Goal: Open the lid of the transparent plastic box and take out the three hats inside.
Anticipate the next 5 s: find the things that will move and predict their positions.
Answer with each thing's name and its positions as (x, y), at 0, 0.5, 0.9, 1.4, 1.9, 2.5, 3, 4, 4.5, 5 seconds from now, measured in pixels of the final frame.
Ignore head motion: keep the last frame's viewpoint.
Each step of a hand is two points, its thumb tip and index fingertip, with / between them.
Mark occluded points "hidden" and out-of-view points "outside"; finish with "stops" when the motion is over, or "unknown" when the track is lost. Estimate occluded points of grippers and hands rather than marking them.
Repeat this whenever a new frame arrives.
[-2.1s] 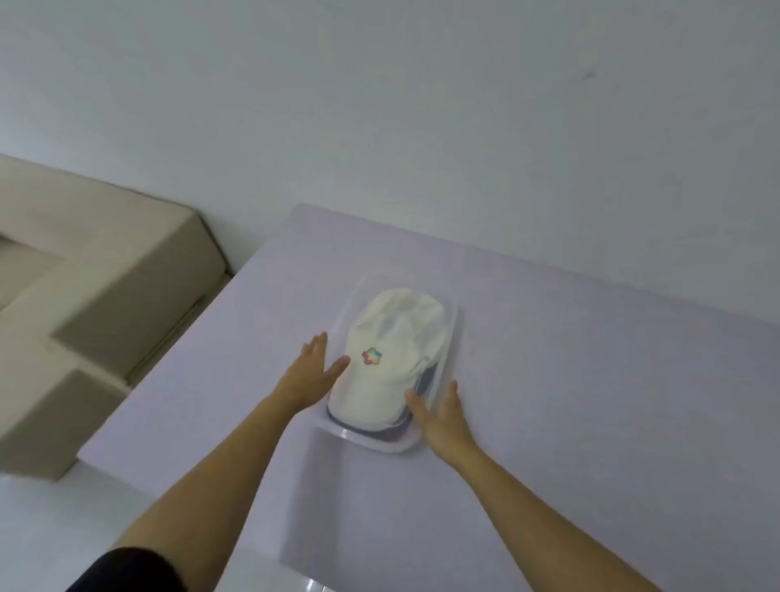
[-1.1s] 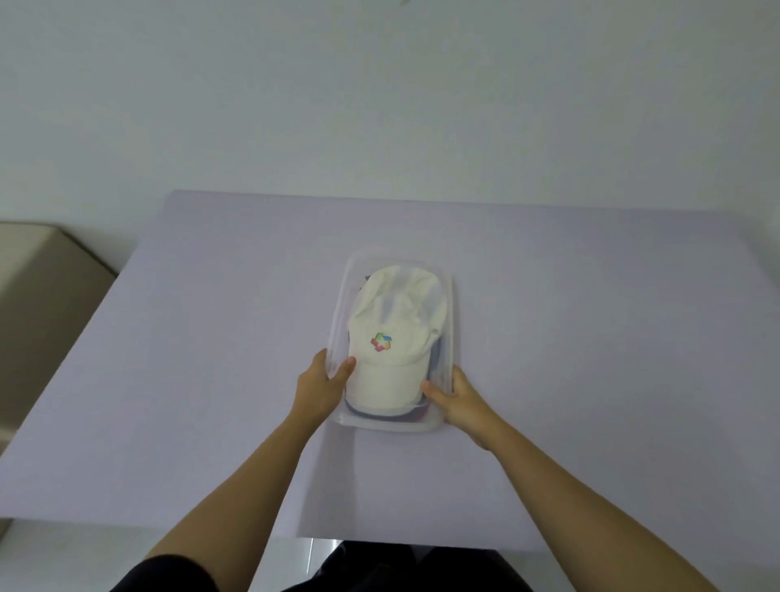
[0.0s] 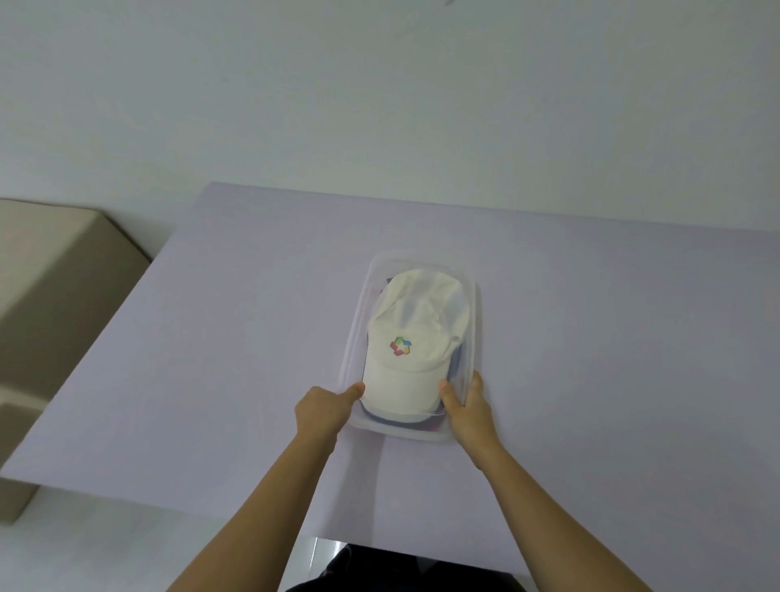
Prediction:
transparent plastic lid: (411, 344) (411, 340) (343, 292) (302, 336) stops
white cap with colorful logo: (413, 343) (413, 343) (413, 343) (413, 343) (413, 343) (411, 337) (413, 325) (547, 312) (549, 291) (549, 291)
left hand: (360, 381)/(337, 408) (362, 376)/(345, 394) (287, 342)/(269, 326) (245, 370)/(243, 361) (266, 376)/(246, 368) (351, 345)/(346, 329) stops
right hand: (443, 378)/(473, 367) (458, 366)/(472, 362) (454, 381)/(476, 368) (456, 421)/(472, 365) (422, 406)/(413, 345) (423, 415)/(395, 344) (430, 392)/(406, 332) (559, 377)/(531, 333) (441, 383)/(418, 350) (422, 398)/(396, 340)

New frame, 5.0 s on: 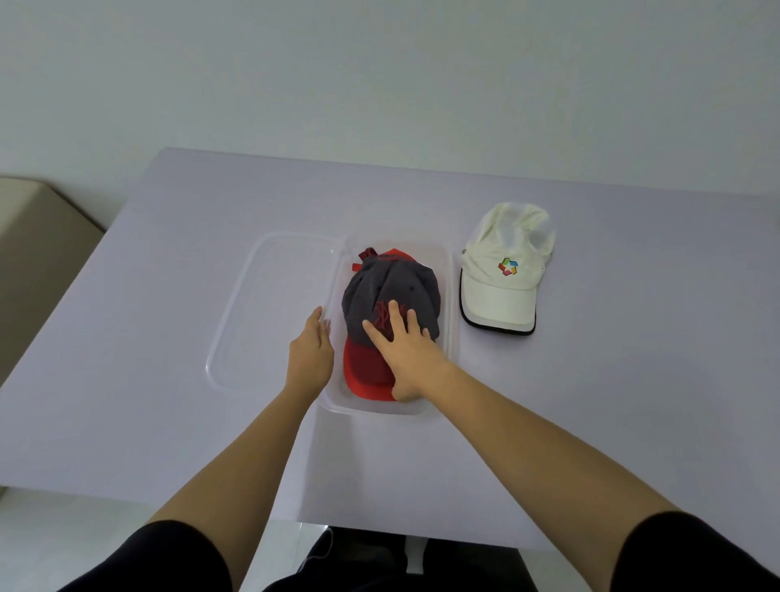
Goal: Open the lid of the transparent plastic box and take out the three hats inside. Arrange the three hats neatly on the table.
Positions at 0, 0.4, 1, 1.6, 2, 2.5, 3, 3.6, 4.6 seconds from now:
dark gray cap with maroon brim: (389, 320) (422, 254) (504, 378) (502, 338) (502, 338) (502, 338) (502, 338) (502, 338) (511, 365)
red cap with black patch: (368, 386) (368, 386) (368, 386) (368, 386) (381, 315) (416, 262) (689, 254) (643, 316) (643, 322)
left hand: (323, 320)/(317, 307) (323, 322)/(317, 308) (324, 323)/(318, 309) (323, 322)/(317, 307) (317, 318)/(312, 303) (370, 241)/(387, 261) (629, 244)/(634, 254) (593, 336)/(585, 328) (519, 321)/(505, 334)
right hand: (398, 375)/(369, 316) (479, 331)/(455, 272) (524, 455)/(503, 393) (473, 367)/(462, 326) (401, 384)/(371, 319) (444, 327)/(427, 282) (664, 331)/(705, 279) (664, 392)/(643, 332) (541, 359)/(539, 333)

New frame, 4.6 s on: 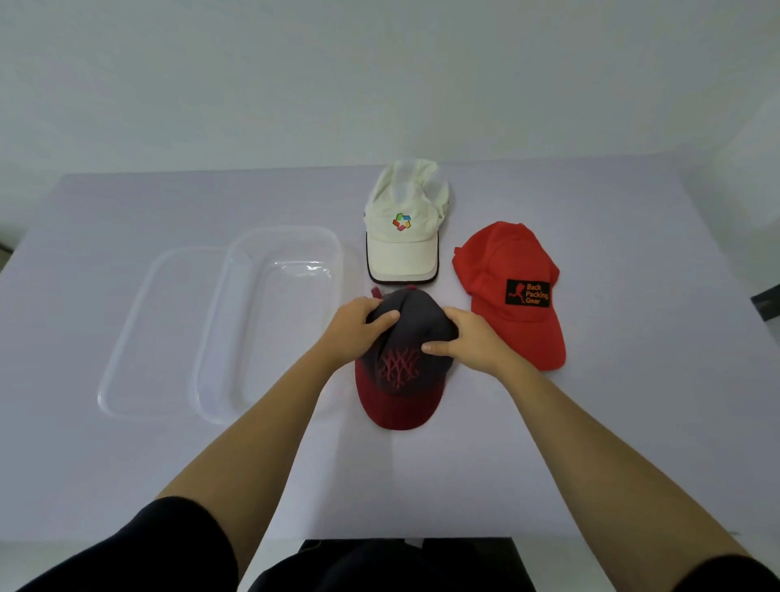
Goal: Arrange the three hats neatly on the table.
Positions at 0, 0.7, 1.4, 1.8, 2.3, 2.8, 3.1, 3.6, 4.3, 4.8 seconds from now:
dark gray cap with maroon brim: (403, 355) (407, 347) (403, 311) (409, 304) (416, 309) (416, 295) (416, 302) (420, 299) (412, 320) (419, 336)
left hand: (395, 311)/(387, 325) (396, 413)/(372, 352) (402, 386)/(392, 322) (415, 361)/(394, 305) (405, 360)/(393, 303) (401, 340)/(376, 286) (414, 341)/(394, 297) (413, 354)/(385, 292) (369, 258)/(396, 266) (381, 245)/(412, 255)
right hand: (422, 346)/(424, 320) (429, 389)/(444, 345) (426, 364)/(439, 308) (428, 359)/(442, 302) (445, 365)/(445, 304) (450, 361)/(444, 296) (416, 368)/(435, 304) (429, 362)/(455, 298) (435, 384)/(419, 333) (435, 300)/(432, 263)

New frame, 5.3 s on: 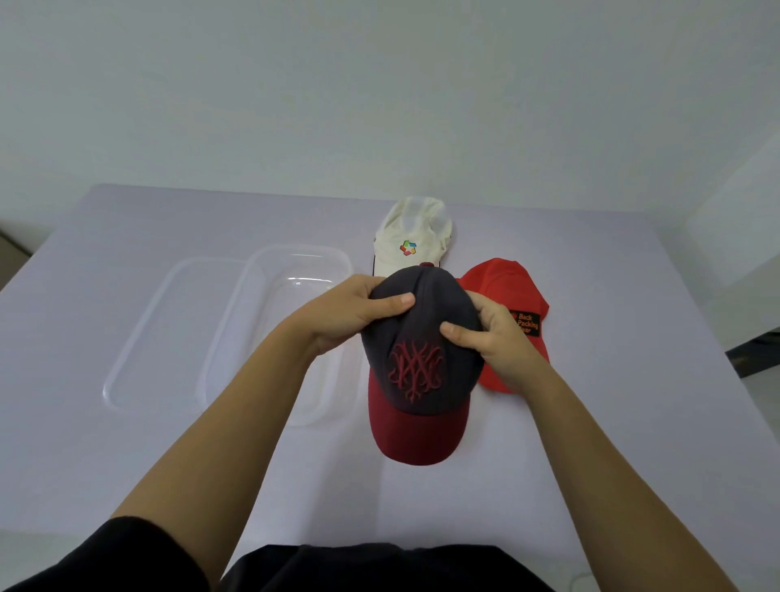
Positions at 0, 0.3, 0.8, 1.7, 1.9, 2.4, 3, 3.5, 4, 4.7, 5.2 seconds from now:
dark gray cap with maroon brim: (419, 361) (414, 370) (416, 388) (404, 392) stops
red cap with black patch: (512, 317) (512, 317) (512, 317) (512, 317) (512, 317) (514, 324) (538, 326) (545, 317) (535, 308) (532, 311) (541, 329)
left hand: (412, 298)/(421, 300) (420, 293)/(430, 295) (409, 319)/(411, 333) (401, 331)/(394, 344) (405, 311)/(403, 316) (489, 370)/(481, 320) (530, 375)/(514, 329) (547, 362)/(524, 323) (508, 359)/(500, 306) (504, 357)/(491, 309) (501, 329)/(502, 323)
right hand: (439, 325)/(432, 296) (437, 317)/(427, 300) (434, 333)/(421, 315) (424, 343)/(420, 341) (438, 313)/(434, 300) (544, 393)/(548, 339) (561, 381)/(575, 340) (544, 359)/(562, 320) (552, 352)/(579, 300) (558, 360)/(572, 308) (577, 355)/(582, 302)

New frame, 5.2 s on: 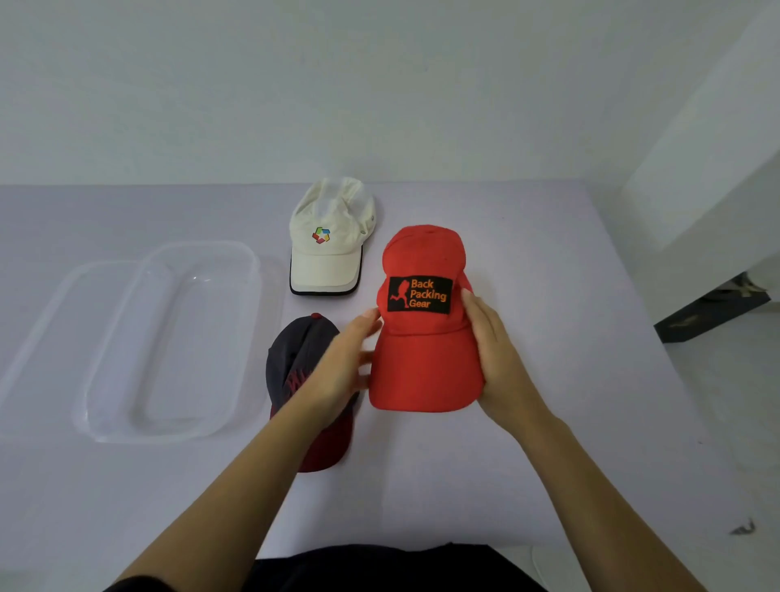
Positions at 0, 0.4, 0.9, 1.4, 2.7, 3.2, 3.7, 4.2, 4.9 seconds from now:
red cap with black patch: (425, 315) (433, 323) (437, 336) (440, 334) (437, 341) (445, 344) (422, 387) (432, 388) (421, 398)
left hand: (377, 319)/(392, 310) (383, 338)/(379, 325) (387, 347)/(405, 337) (399, 330)/(416, 329) (388, 341)/(397, 356) (409, 311)/(418, 301) (425, 313)/(425, 335) (431, 328)/(442, 306) (397, 325)/(411, 314)
right hand: (458, 341)/(460, 284) (465, 371)/(463, 308) (487, 334)/(460, 335) (484, 337)/(487, 332) (483, 327)/(444, 341) (517, 317)/(470, 339) (469, 311)/(451, 298) (439, 316)/(460, 286) (452, 375)/(436, 360)

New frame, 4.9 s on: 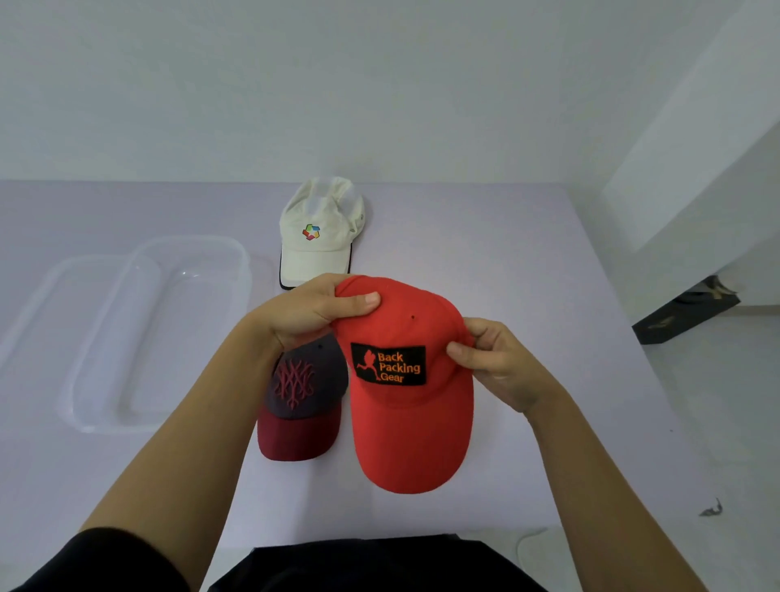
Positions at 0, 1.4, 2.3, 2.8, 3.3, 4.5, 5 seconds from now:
red cap with black patch: (406, 376) (419, 392) (415, 383) (415, 383) (413, 382) (416, 378) (410, 368)
left hand: (383, 303)/(397, 297) (404, 353)/(389, 352) (400, 320)/(399, 339) (384, 323)/(391, 334) (380, 321)/(391, 332) (394, 379)/(376, 352) (376, 334)/(341, 282)
right hand: (435, 352)/(420, 339) (428, 340)/(428, 342) (432, 320)/(433, 337) (450, 334)/(442, 351) (448, 337)/(439, 344) (439, 401)/(454, 358) (433, 334)/(457, 298)

